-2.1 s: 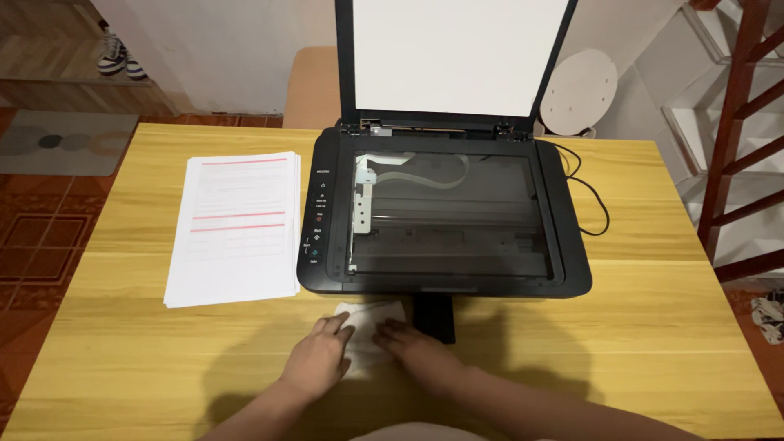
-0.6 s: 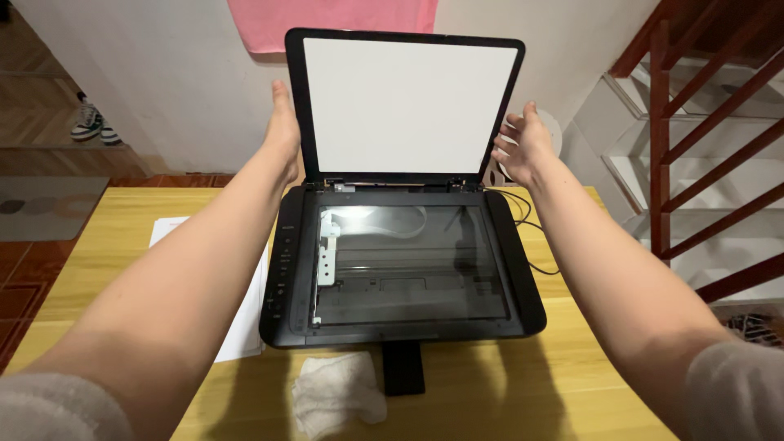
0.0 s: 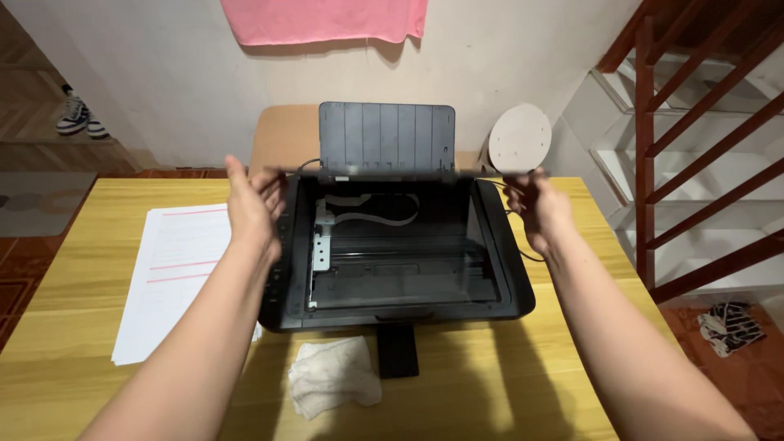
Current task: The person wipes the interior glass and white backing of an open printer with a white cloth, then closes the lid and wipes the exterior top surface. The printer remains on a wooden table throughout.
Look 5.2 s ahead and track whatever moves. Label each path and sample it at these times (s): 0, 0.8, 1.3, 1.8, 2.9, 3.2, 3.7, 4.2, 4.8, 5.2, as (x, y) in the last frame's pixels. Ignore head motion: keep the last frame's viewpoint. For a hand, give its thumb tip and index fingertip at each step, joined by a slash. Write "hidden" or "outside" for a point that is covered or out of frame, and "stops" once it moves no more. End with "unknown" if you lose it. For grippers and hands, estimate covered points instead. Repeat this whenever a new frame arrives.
white cloth: (333, 376) (333, 376) (333, 376) (351, 370) (343, 321) (354, 269) (351, 221) (351, 173) (352, 172) (354, 121)
black printer lid with white backing: (394, 174) (404, 245) stops
left hand: (225, 162)/(274, 169) (297, 239)/(296, 246) (299, 251)/(297, 240) (335, 374)/(336, 362) (318, 317)/(325, 302) (339, 274)/(342, 244) (333, 224)/(334, 203) (334, 159)/(337, 147) (338, 168)/(339, 159) (339, 120)/(341, 110)
right hand: (538, 169)/(516, 178) (510, 255)/(507, 246) (493, 247)/(487, 240) (367, 377)/(362, 355) (365, 312)/(357, 298) (365, 275)/(354, 248) (358, 223)/(341, 197) (354, 156)/(341, 145) (353, 164)/(342, 154) (352, 118)/(344, 108)

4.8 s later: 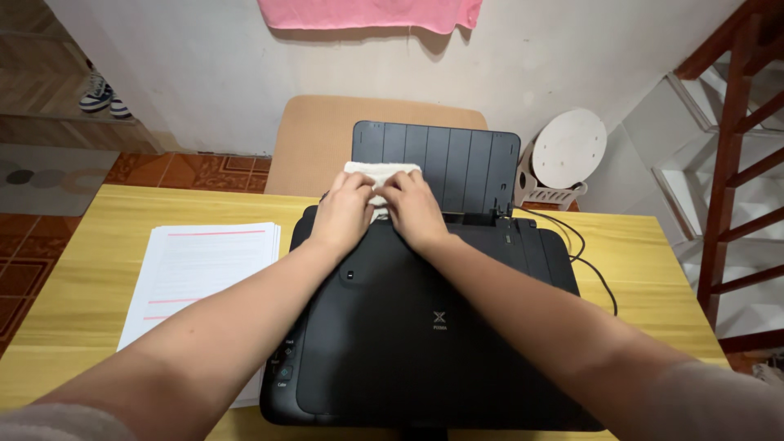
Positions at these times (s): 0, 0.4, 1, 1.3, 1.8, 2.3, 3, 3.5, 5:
white cloth: (380, 186) (387, 129) (387, 153) (390, 137) (470, 150) (421, 152) (468, 175) (394, 165) (433, 195)
left hand: (370, 207)/(372, 195) (376, 146)/(378, 134) (376, 172)/(380, 162) (377, 155)/(381, 145) (456, 161)/(466, 154) (403, 170)/(410, 157) (454, 194)/(461, 182) (381, 188)/(384, 174) (420, 216)/(427, 198)
right hand: (389, 204)/(377, 191) (392, 145)/(383, 133) (396, 173)/(387, 160) (399, 155)/(384, 142) (479, 169)/(467, 152) (423, 178)/(412, 153) (476, 193)/(464, 181) (403, 186)/(389, 173) (442, 216)/(436, 199)

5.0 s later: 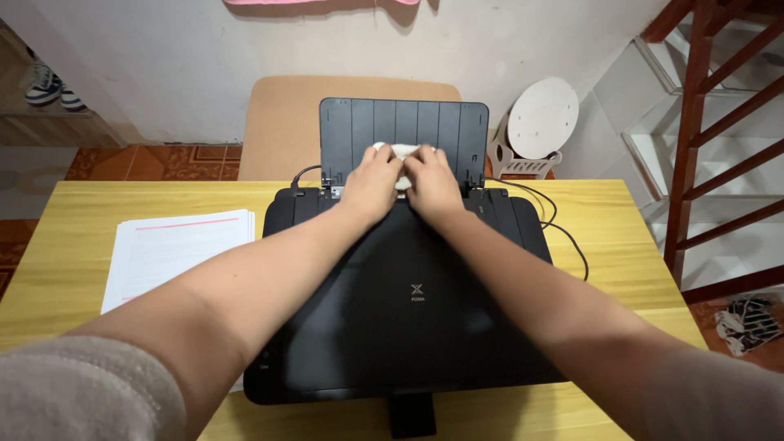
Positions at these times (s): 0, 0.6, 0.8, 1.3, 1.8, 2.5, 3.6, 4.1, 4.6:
white cloth: (403, 167) (418, 114) (417, 155) (442, 109) (443, 170) (439, 160) (408, 160) (405, 142) (393, 126)
left hand: (391, 189)/(397, 170) (407, 130)/(414, 110) (406, 178)/(412, 155) (431, 113)/(440, 99) (432, 178)/(437, 165) (427, 174)/(432, 161) (395, 167)/(397, 160) (392, 151)/(393, 143) (379, 127)/(382, 121)
right hand: (412, 187)/(406, 171) (424, 130)/(419, 115) (424, 174)/(420, 155) (450, 122)/(444, 101) (452, 180)/(445, 163) (448, 177)/(442, 159) (420, 174)/(410, 153) (417, 154)/(408, 135) (405, 138)/(395, 119)

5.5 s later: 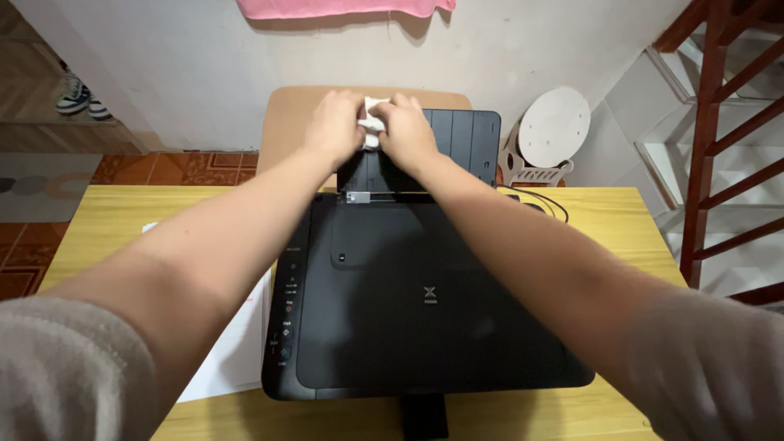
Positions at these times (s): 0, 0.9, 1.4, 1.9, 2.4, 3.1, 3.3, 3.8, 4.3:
white cloth: (371, 123) (353, 130) (357, 129) (354, 169) (364, 125) (380, 113) (381, 154) (390, 127) (391, 171)
left hand: (357, 129)/(358, 120) (342, 135)/(341, 127) (346, 137)/(346, 127) (350, 174)/(345, 169) (360, 132)/(355, 123) (372, 116)/(371, 108) (375, 162)/(373, 151) (380, 133)/(380, 121) (380, 190)/(387, 171)
right hand: (384, 134)/(372, 115) (363, 139)/(351, 124) (363, 135)/(358, 125) (365, 183)/(357, 164) (367, 134)/(365, 118) (384, 121)/(380, 105) (389, 166)/(382, 150) (400, 135)/(389, 118) (410, 188)/(397, 171)

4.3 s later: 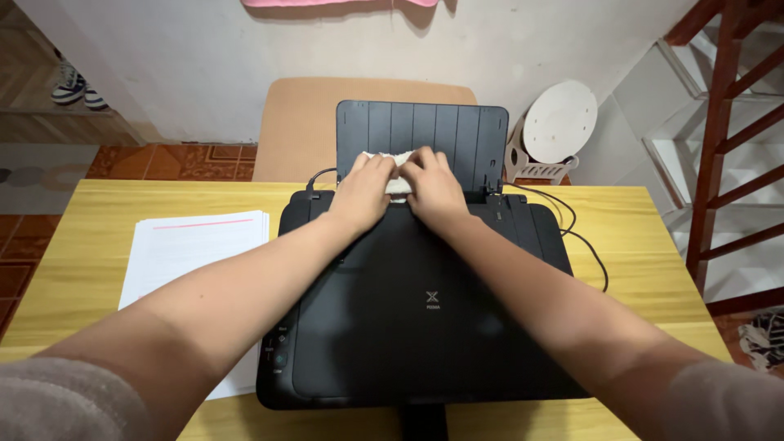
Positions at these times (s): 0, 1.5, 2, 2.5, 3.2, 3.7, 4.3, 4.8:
white cloth: (396, 175) (427, 178) (437, 124) (437, 180) (455, 181) (456, 132) (415, 132) (378, 126)
left hand: (384, 194)/(392, 175) (413, 186)/(420, 167) (421, 131)/(430, 115) (422, 190)/(435, 176) (440, 191)/(450, 173) (453, 141)/(454, 125) (401, 131)/(409, 122) (361, 128)/(370, 118)
right hand: (415, 193)/(402, 176) (439, 191)/(430, 170) (450, 139)/(440, 120) (451, 196)/(441, 176) (467, 193)/(458, 177) (468, 145)/(461, 126) (423, 146)/(417, 125) (393, 136)/(382, 119)

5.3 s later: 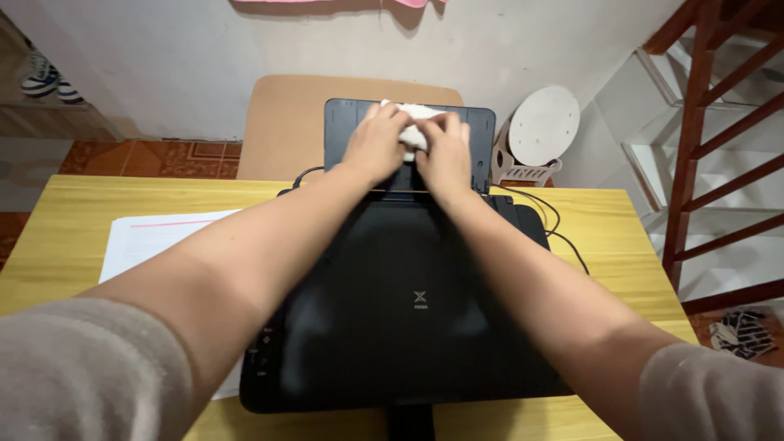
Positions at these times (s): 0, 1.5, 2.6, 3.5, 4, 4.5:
white cloth: (413, 129) (359, 172) (376, 162) (356, 152) (362, 116) (366, 174)
left hand: (397, 144)/(408, 127) (343, 176)/(351, 167) (360, 175)/(368, 163) (339, 160)/(347, 149) (350, 127)/(353, 110) (351, 175)/(356, 165)
right hand: (424, 154)/(417, 127) (372, 182)/(360, 168) (389, 177)/(373, 160) (368, 169)/(357, 149) (373, 126)/(364, 108) (375, 188)/(367, 169)

